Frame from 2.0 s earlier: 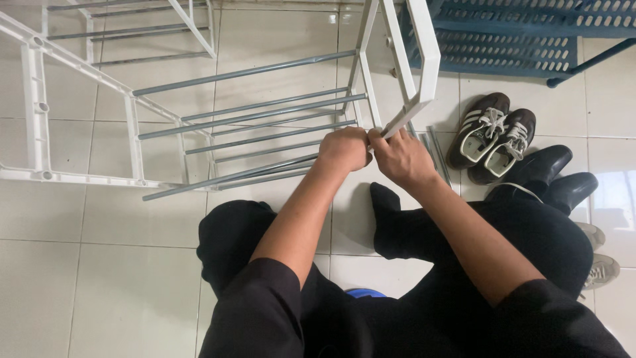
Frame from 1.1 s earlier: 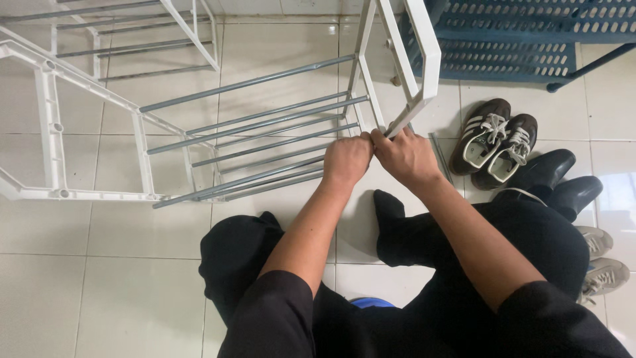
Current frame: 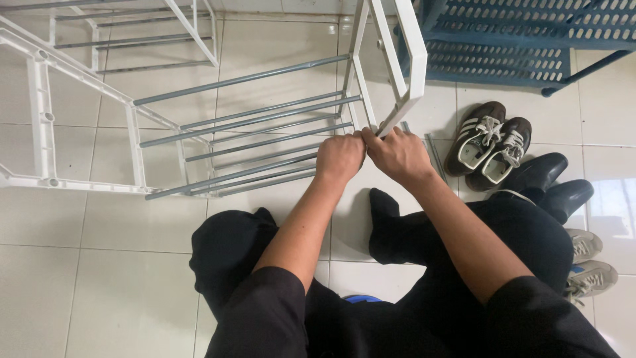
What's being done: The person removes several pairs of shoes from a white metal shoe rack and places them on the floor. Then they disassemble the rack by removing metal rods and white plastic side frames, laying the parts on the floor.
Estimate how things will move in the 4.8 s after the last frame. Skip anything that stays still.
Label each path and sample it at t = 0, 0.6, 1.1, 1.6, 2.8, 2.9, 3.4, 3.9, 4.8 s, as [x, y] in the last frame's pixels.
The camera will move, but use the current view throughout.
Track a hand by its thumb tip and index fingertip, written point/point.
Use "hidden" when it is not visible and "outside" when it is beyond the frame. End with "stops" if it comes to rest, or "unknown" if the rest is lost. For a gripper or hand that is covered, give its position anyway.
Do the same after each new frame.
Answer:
grey metal rod: [256, 170] [262, 163] [258, 164] [267, 165] stops
left hand: [356, 145]/[354, 149] [350, 155]/[356, 132] [349, 139]/[349, 141] [358, 139]/[359, 131] [352, 133]/[349, 133] [357, 134]/[348, 135] [362, 133]/[348, 131] [340, 138]/[341, 141] [351, 143]/[345, 131]
right hand: [370, 145]/[369, 133] [379, 134]/[371, 116] [380, 134]/[366, 117] [383, 128]/[375, 111] [383, 125]/[378, 109] [383, 125]/[378, 109] [382, 125]/[377, 108] [379, 127]/[374, 101] [380, 130]/[371, 95]

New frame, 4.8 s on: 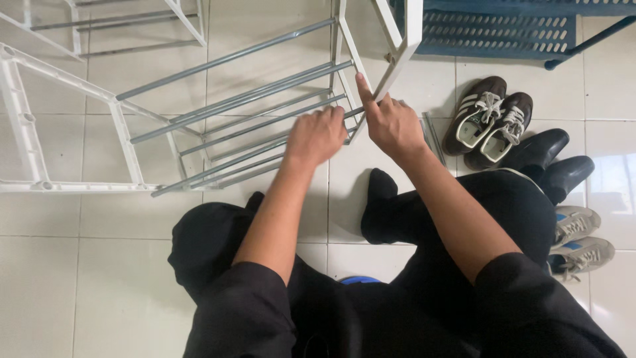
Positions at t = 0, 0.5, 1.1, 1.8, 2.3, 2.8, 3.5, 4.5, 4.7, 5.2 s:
grey metal rod: [258, 152] [239, 156] [259, 161] [309, 165] [452, 118] [502, 171] [462, 198] [444, 181] [457, 178] [457, 178]
left hand: [343, 126]/[337, 113] [338, 117]/[327, 116] [334, 134]/[323, 129] [365, 142]/[365, 113] [406, 120]/[412, 109] [486, 167]/[486, 170] [404, 174]/[417, 151] [403, 181]/[404, 153] [413, 177]/[408, 152] [416, 139]/[412, 118]
right hand: [373, 111]/[363, 74] [370, 112]/[358, 76] [363, 135]/[361, 106] [379, 138]/[386, 111] [611, 123]/[618, 114] [523, 195]/[534, 194] [464, 224]/[470, 230] [440, 208]/[451, 200] [442, 196]/[454, 189] [452, 139]/[468, 125]

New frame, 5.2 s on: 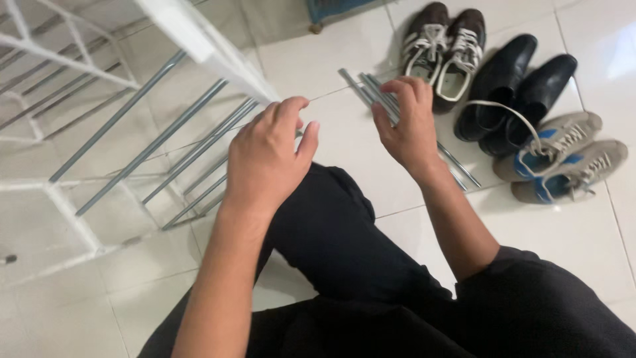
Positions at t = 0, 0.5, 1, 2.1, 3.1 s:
white shoe rack with grey rods: [159, 154] [159, 154] [159, 154] [201, 137] [215, 137]
left hand: [313, 127]/[302, 105] [100, 187]/[82, 180] [108, 191]/[49, 187] [128, 181]/[99, 186] [131, 176]/[115, 181]
right hand: [377, 105]/[385, 86] [196, 161]/[185, 128] [163, 148]/[128, 119] [142, 178]/[116, 175] [140, 184]/[130, 173]

